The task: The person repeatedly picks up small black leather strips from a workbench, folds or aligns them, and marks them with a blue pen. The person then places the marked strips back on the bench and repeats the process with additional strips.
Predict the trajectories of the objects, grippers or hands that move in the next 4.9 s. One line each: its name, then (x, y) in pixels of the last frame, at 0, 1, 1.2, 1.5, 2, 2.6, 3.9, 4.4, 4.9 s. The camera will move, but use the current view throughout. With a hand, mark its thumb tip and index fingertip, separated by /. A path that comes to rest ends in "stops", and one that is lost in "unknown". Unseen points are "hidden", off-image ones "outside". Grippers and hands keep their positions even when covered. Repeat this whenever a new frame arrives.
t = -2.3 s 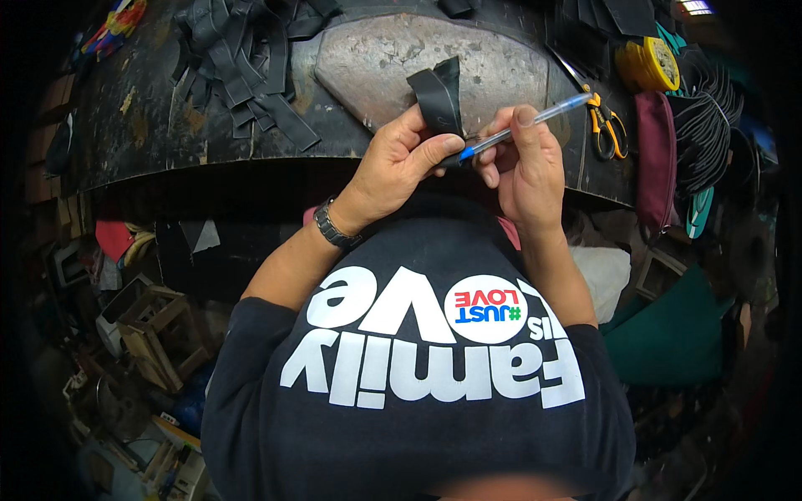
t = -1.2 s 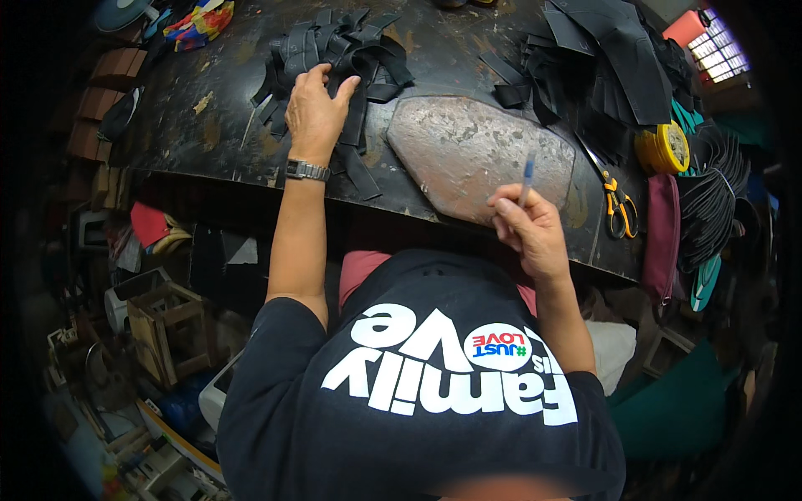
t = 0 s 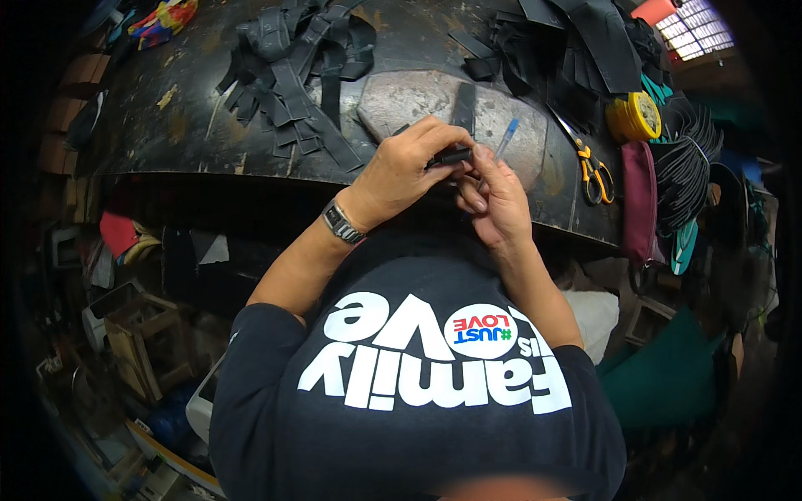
blue ballpoint pen: (499, 153) (514, 179) (517, 195) (518, 200) (527, 191) (527, 196) (474, 267) (483, 248) (517, 209)
black leather strip: (459, 135) (441, 175) (455, 175) (468, 171) (464, 174) (458, 178) (435, 173) (441, 170) (445, 156)
left hand: (455, 164)/(468, 137) (458, 183)/(466, 179) (471, 194)/(479, 186) (464, 191)/(475, 179) (462, 200)/(473, 187) (461, 202)/(471, 193) (460, 219)/(466, 205) (459, 211)/(465, 201) (458, 180)/(464, 170)
right hand: (483, 146)/(467, 158) (478, 208)/(479, 193) (478, 216)/(482, 199) (489, 212)/(497, 198) (488, 210)/(498, 198) (484, 211)/(495, 201) (469, 231)/(479, 218) (469, 227)/(493, 203) (484, 204)/(484, 202)

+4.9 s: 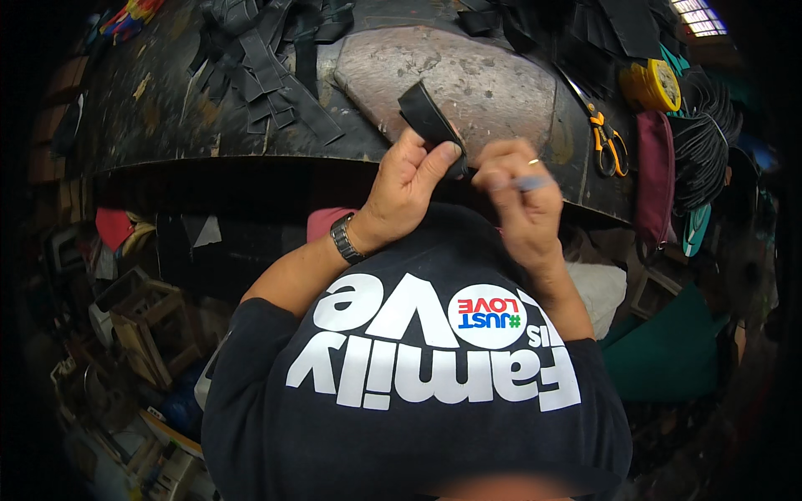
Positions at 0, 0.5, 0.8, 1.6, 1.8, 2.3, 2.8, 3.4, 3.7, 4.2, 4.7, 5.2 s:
blue ballpoint pen: (521, 184) (537, 152) (528, 153) (594, 163) (573, 148) (547, 151) (562, 143) (474, 102) (469, 107) (492, 87) (541, 138) (506, 234)
black leather strip: (432, 123) (441, 122) (448, 128) (466, 100) (479, 108) (497, 115) (476, 13) (480, 20) stops
black leather strip: hidden hidden hidden hidden hidden hidden hidden hidden (270, 45) (416, 104) (439, 149) (446, 178)
left hand: (451, 149)/(460, 137) (457, 158)/(466, 144) (461, 161)/(469, 147) (477, 131)/(490, 116) (482, 138)/(495, 124) (490, 138)/(499, 127) (470, 38)/(467, 9) (275, 61)/(255, 58) (275, 37)/(256, 36) (432, 159)/(434, 146) (444, 154)/(466, 159) (464, 160)/(486, 163)
right hand: (483, 177)/(483, 175) (549, 133)/(522, 145) (525, 137)/(501, 150) (619, 139)/(591, 159) (590, 131)/(559, 140) (569, 118)/(542, 141) (568, 124)/(541, 134) (444, 117)/(427, 123) (445, 119)/(427, 127) (452, 107)/(449, 110) (473, 161)/(477, 150) (469, 215)/(477, 195)

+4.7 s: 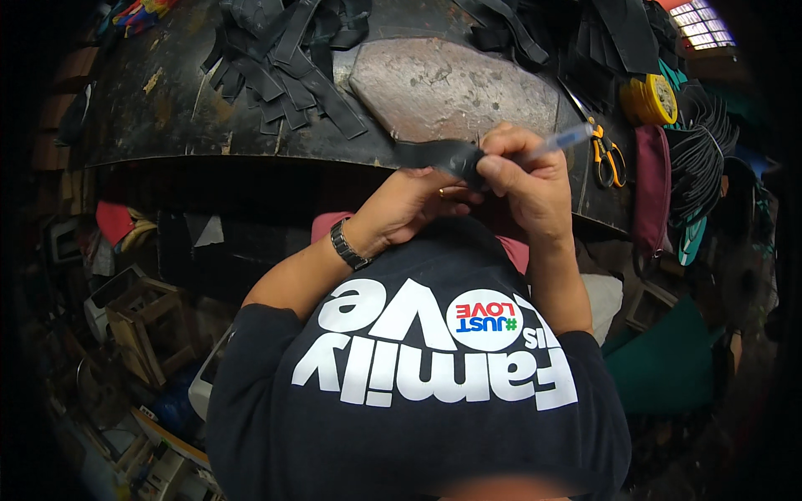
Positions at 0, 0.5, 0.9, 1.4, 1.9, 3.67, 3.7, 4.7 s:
blue ballpoint pen: (545, 148) (511, 238) (497, 240) (508, 199) (531, 184) (511, 198) (503, 193) (541, 156)
black leather strip: (449, 157) (455, 184) (446, 179) (450, 164) (457, 165) (459, 154) (459, 152) (454, 136)
left hand: (453, 161)/(473, 167) (472, 168)/(491, 171) (483, 178)/(486, 169) (479, 185)/(482, 169) (469, 189)/(478, 174) (469, 188)/(474, 172) (468, 187)/(475, 169) (462, 160)/(469, 153)
right hand: (482, 168)/(485, 158) (476, 220)/(484, 200) (483, 221)/(490, 203) (497, 208)/(501, 194) (493, 199)/(502, 191) (489, 196)/(493, 191) (488, 195)/(491, 191) (551, 140)/(524, 148)

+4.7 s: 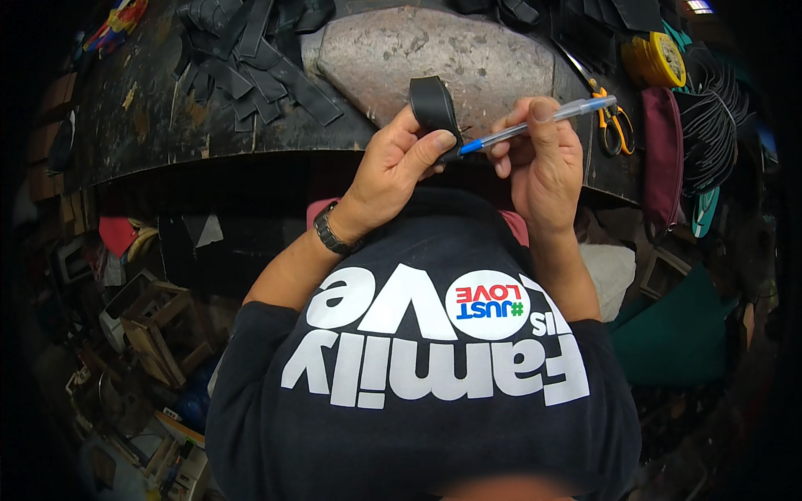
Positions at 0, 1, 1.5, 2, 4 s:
blue ballpoint pen: (536, 125) (557, 132) (567, 108) (497, 87) (304, 4)
black leather strip: (435, 110) (439, 111) (449, 103) (459, 91) hidden
left hand: (447, 136)/(455, 127) (445, 132)/(456, 122) (463, 144)/(456, 127) (471, 144)/(472, 109) (277, 12)/(263, 7)
right hand: (547, 107)/(516, 117) (582, 116)/(546, 119) (553, 101)/(527, 118) (484, 117)/(485, 99) (305, 26)/(308, 24)

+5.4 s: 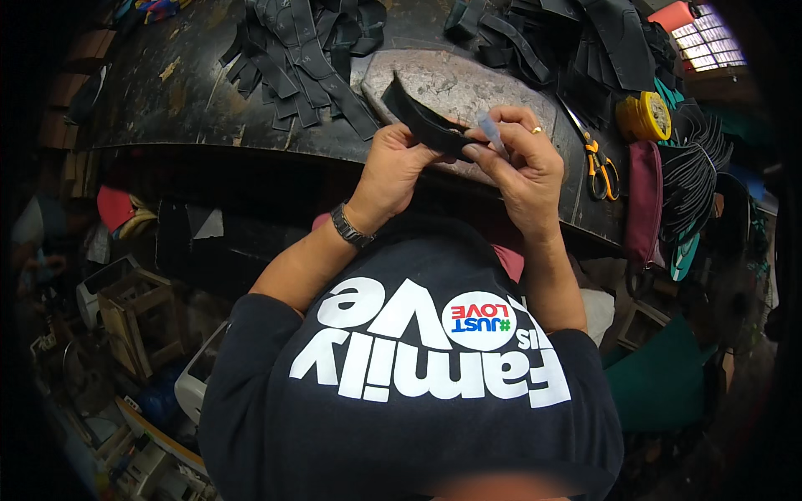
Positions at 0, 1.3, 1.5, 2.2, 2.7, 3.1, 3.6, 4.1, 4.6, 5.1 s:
blue ballpoint pen: (494, 135) (485, 237) (486, 239) (480, 256) (481, 256) (480, 262) (472, 275) (474, 272) (483, 258) (468, 189)
black leather strip: (426, 123) (416, 150) (414, 151) (411, 165) (415, 170) (412, 157) (408, 196) (409, 195) (402, 180) (407, 161)
left hand: (445, 141)/(453, 125) (456, 176)/(465, 162) (456, 177)/(464, 164) (452, 183)/(461, 168) (453, 190)/(459, 174) (455, 198)/(453, 179) (444, 198)/(452, 186) (445, 201)/(453, 185) (452, 191)/(458, 173) (453, 158)/(458, 149)
right hand: (473, 150)/(476, 135) (477, 189)/(488, 180) (477, 193)/(489, 182) (471, 195)/(483, 187) (471, 195)/(484, 188) (465, 200)/(478, 192) (460, 212)/(470, 204) (459, 210)/(471, 202) (455, 199)/(478, 180) (457, 178)/(468, 175)

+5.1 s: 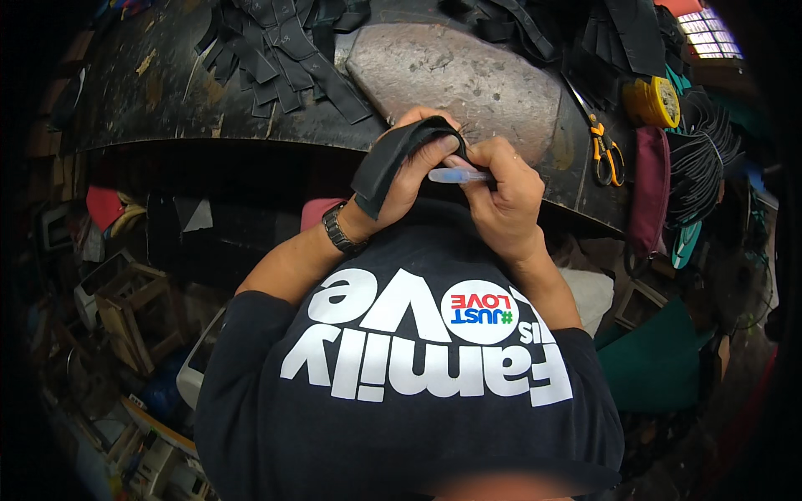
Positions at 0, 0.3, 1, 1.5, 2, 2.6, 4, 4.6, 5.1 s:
blue ballpoint pen: (466, 177) (546, 168) (527, 132) (538, 132) (588, 143) (507, 92) (536, 85) (564, 130) (533, 164)
black leather strip: (399, 148) (377, 107) (401, 136) (440, 141) (509, 4) stops
black leather strip: hidden hidden hidden hidden hidden (311, 63) (443, 61) (451, 110) (420, 109)
left hand: (450, 143)/(456, 132) (426, 108)/(434, 113) (453, 132)/(457, 126) (487, 139)/(489, 130) (545, 19)/(539, 45) (299, 47)/(280, 39) (436, 80)/(441, 80) (449, 113)/(466, 134) (448, 138)/(458, 121)
right hand: (455, 164)/(466, 161) (560, 150)/(498, 139) (533, 108)/(496, 128) (548, 107)/(523, 133) (626, 127)/(583, 148) (481, 94)/(452, 110) (493, 96)/(490, 86) (492, 146)/(491, 132) (478, 159)/(488, 143)

